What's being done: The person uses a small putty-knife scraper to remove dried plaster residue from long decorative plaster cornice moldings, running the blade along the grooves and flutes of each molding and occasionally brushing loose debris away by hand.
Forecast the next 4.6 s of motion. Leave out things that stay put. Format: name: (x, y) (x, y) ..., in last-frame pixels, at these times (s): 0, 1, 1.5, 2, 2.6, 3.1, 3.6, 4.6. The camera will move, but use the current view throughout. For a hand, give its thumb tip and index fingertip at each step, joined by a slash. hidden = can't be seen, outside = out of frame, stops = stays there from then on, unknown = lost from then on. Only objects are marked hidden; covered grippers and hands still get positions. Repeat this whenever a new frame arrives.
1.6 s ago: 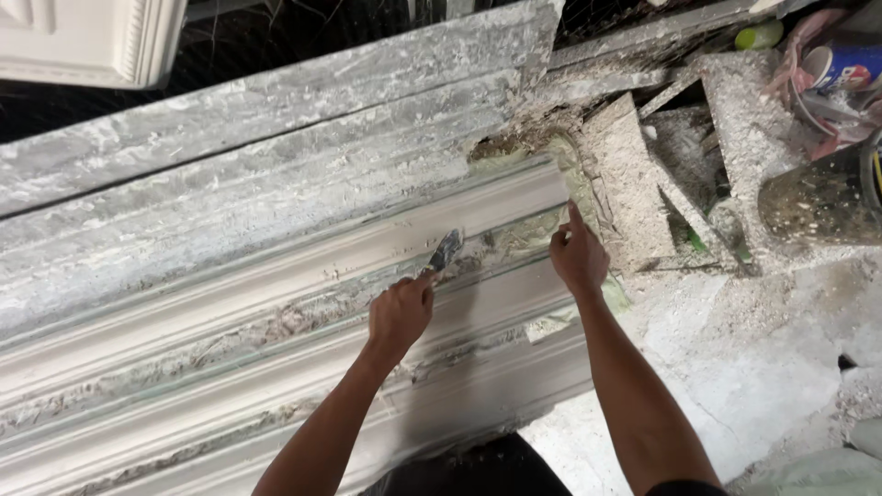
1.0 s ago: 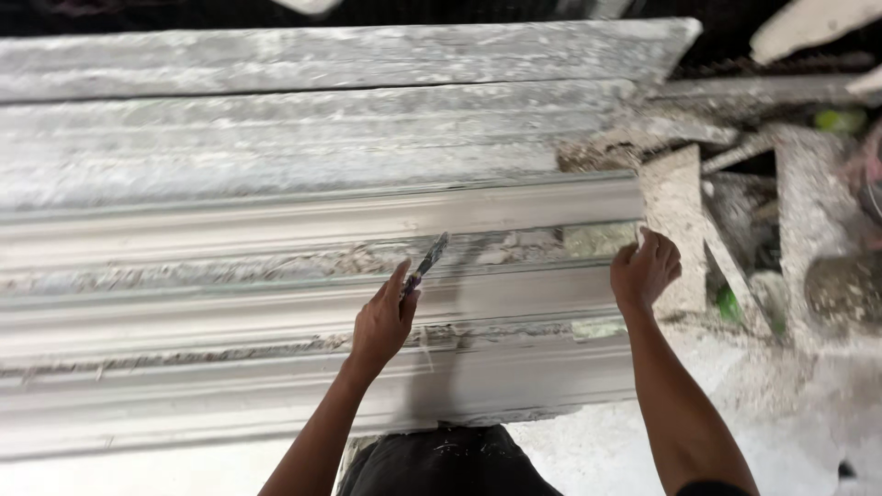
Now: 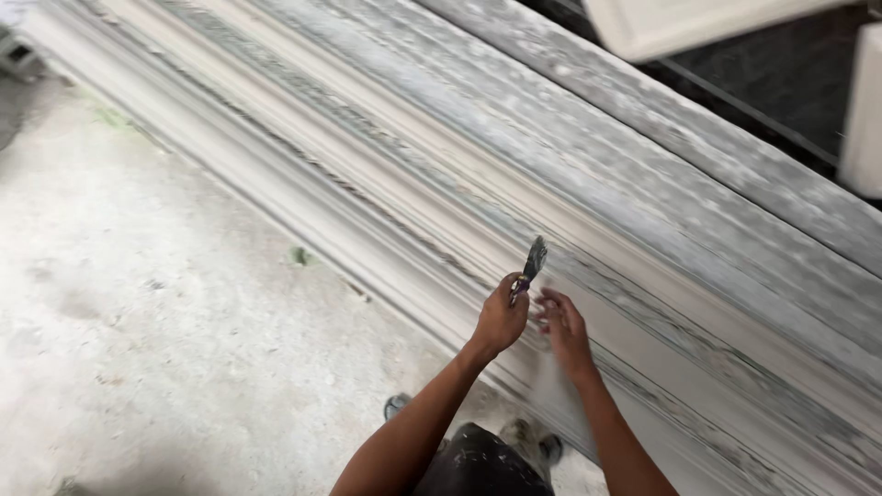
small putty knife with purple handle: (528, 271) (298, 97) (328, 49) (243, 6) outside (247, 23) (301, 53) (350, 88)
left hand: (523, 291)/(519, 272) (265, 100)/(259, 60) (312, 48)/(316, 50) (241, 22)/(240, 25) outside (248, 35)/(246, 34) (296, 56)/(305, 64) (342, 90)/(356, 102)
right hand: (550, 302)/(541, 291) (294, 105)/(302, 91) (321, 49)/(334, 50) (240, 5)/(250, 9) outside (341, 133)/(359, 122) (354, 163)/(367, 153) (343, 154)/(358, 143)

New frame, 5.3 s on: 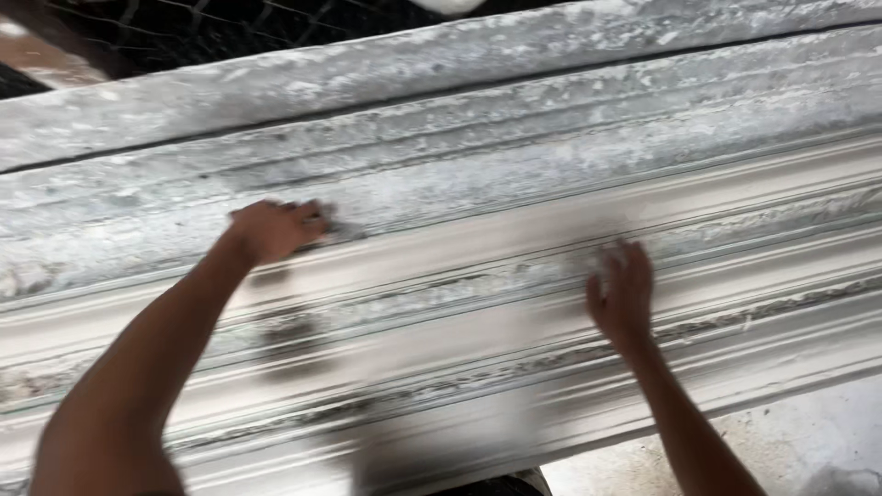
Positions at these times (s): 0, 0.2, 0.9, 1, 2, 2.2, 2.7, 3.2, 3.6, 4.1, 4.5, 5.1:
small putty knife with purple handle: (303, 218) (481, 181) (465, 185) (553, 163) (701, 137) (639, 156) (747, 133) (766, 129) (731, 143) (804, 130) outside outside
left hand: (308, 239)/(325, 227) (501, 200)/(492, 184) (476, 206)/(466, 196) (567, 184)/(558, 174) (716, 153)/(701, 148) (661, 168)/(635, 165) (768, 144)/(751, 146) (776, 140)/(753, 132) (750, 157)/(736, 146) (827, 145)/(809, 139) outside outside
right hand: (591, 274)/(600, 249) (637, 256)/(650, 232) (624, 260)/(637, 234) (615, 263)/(631, 235) (859, 205)/(873, 171) (857, 205)/(873, 171) (866, 205)/(879, 172) (836, 210)/(855, 175) outside outside outside outside

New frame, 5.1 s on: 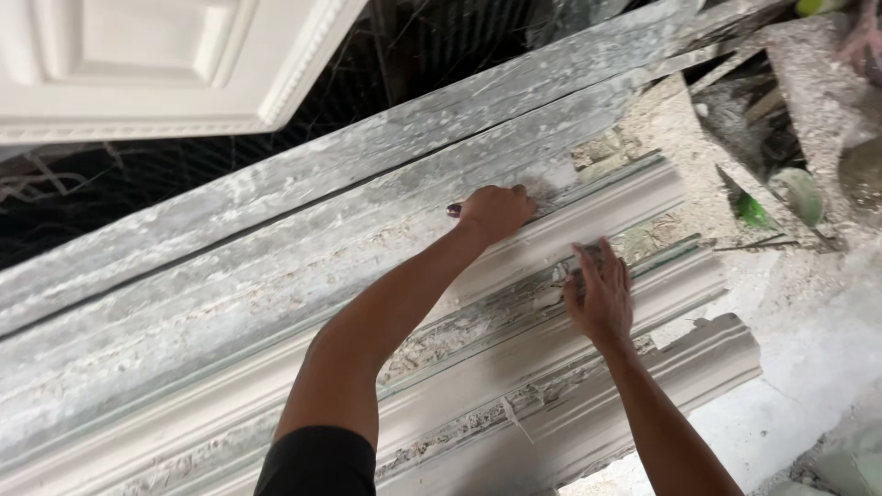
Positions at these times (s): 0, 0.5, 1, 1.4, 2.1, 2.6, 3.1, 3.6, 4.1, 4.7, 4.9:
small putty knife with purple handle: (503, 208) (577, 173) (579, 170) (536, 223) outside outside outside outside outside outside outside
left hand: (508, 216)/(507, 215) (598, 176)/(594, 177) (608, 165)/(601, 160) (564, 207)/(552, 203) outside/(174, 476) outside outside outside outside outside outside
right hand: (571, 278)/(577, 243) (567, 283)/(578, 247) (568, 279)/(581, 243) (561, 271)/(573, 235) (294, 379)/(287, 355) outside outside outside outside outside outside

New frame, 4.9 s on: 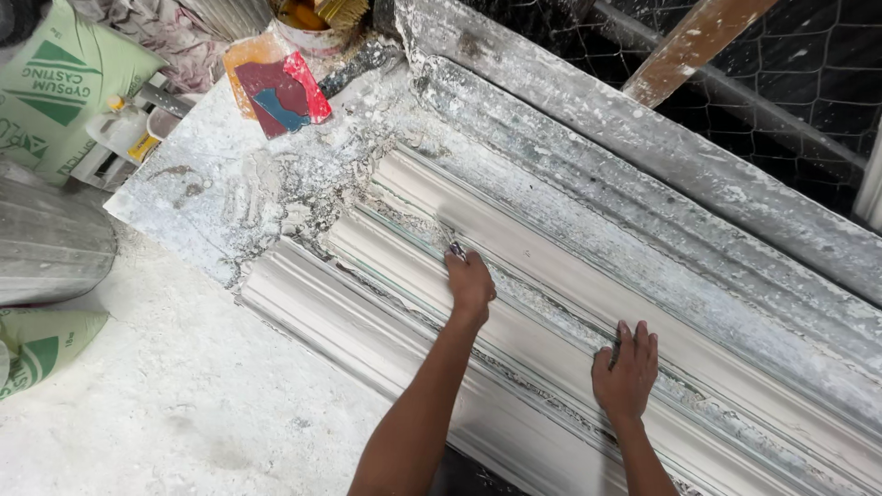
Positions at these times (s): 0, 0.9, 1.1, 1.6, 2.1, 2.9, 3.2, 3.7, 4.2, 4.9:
small putty knife with purple handle: (455, 247) (435, 237) (435, 234) (444, 241) (434, 236) (435, 227) (416, 218) (410, 222) (402, 223) (479, 274)
left hand: (474, 255)/(453, 253) (459, 248)/(440, 248) (463, 246)/(440, 246) (448, 227)/(428, 221) (441, 226)/(413, 221) (433, 218)/(422, 219) (417, 210)/(413, 210) (403, 229)/(400, 216) (403, 226)/(406, 214) (462, 282)/(476, 279)
right hand: (606, 350)/(622, 325) (607, 355)/(622, 329) (605, 352)/(620, 326) (603, 352)/(620, 327) (605, 353)/(620, 327) (605, 354)/(623, 328) (606, 353)/(623, 326) (603, 350)/(619, 324) (612, 355)/(630, 336) (573, 390)/(630, 390)

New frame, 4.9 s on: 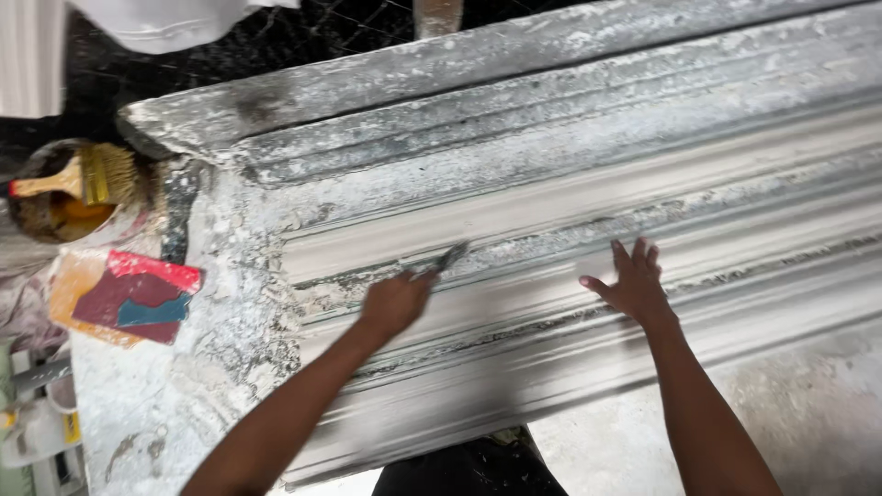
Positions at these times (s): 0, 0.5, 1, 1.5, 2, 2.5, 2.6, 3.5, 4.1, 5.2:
small putty knife with purple handle: (436, 269) (506, 251) (680, 199) (627, 208) (794, 174) (825, 166) (866, 156) outside outside outside
left hand: (429, 288)/(437, 274) (499, 266)/(504, 256) (678, 216)/(670, 213) (623, 226)/(623, 210) (788, 196)/(783, 183) (814, 189)/(813, 177) (856, 180)/(853, 169) outside outside outside
right hand: (580, 281)/(616, 238) (574, 280)/(616, 237) (677, 264)/(710, 235) (731, 241)/(766, 216) (820, 240)/(807, 223) (848, 213)/(865, 201) (866, 215)/(865, 207) outside outside outside

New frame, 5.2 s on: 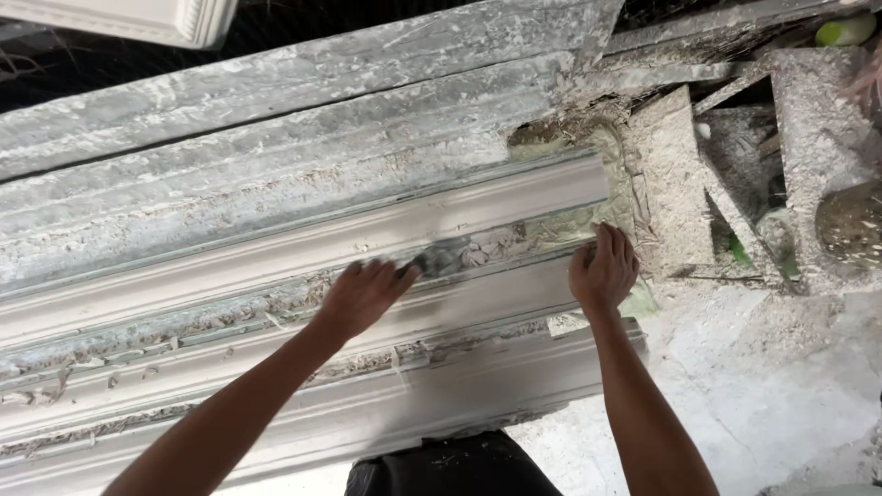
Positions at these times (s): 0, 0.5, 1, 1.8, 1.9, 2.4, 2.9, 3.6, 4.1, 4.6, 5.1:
small putty knife with purple handle: (416, 266) (415, 267) (463, 253) (495, 249) (493, 250) (537, 250) (459, 275) (329, 317) (169, 397) outside outside
left hand: (399, 279)/(419, 261) (404, 274)/(425, 264) (452, 266)/(472, 247) (488, 264)/(498, 238) (491, 264)/(497, 239) (555, 263)/(548, 231) (584, 249)/(575, 228) (339, 343)/(317, 325) (179, 421)/(168, 400) outside outside
right hand: (587, 245)/(596, 223) (585, 248)/(591, 225) (588, 245)/(594, 223) (588, 244)/(594, 223) (589, 245)/(594, 225) (588, 250)/(597, 227) (583, 250)/(600, 227) (592, 226)/(604, 206) (298, 304)/(302, 285) outside/(8, 475) outside

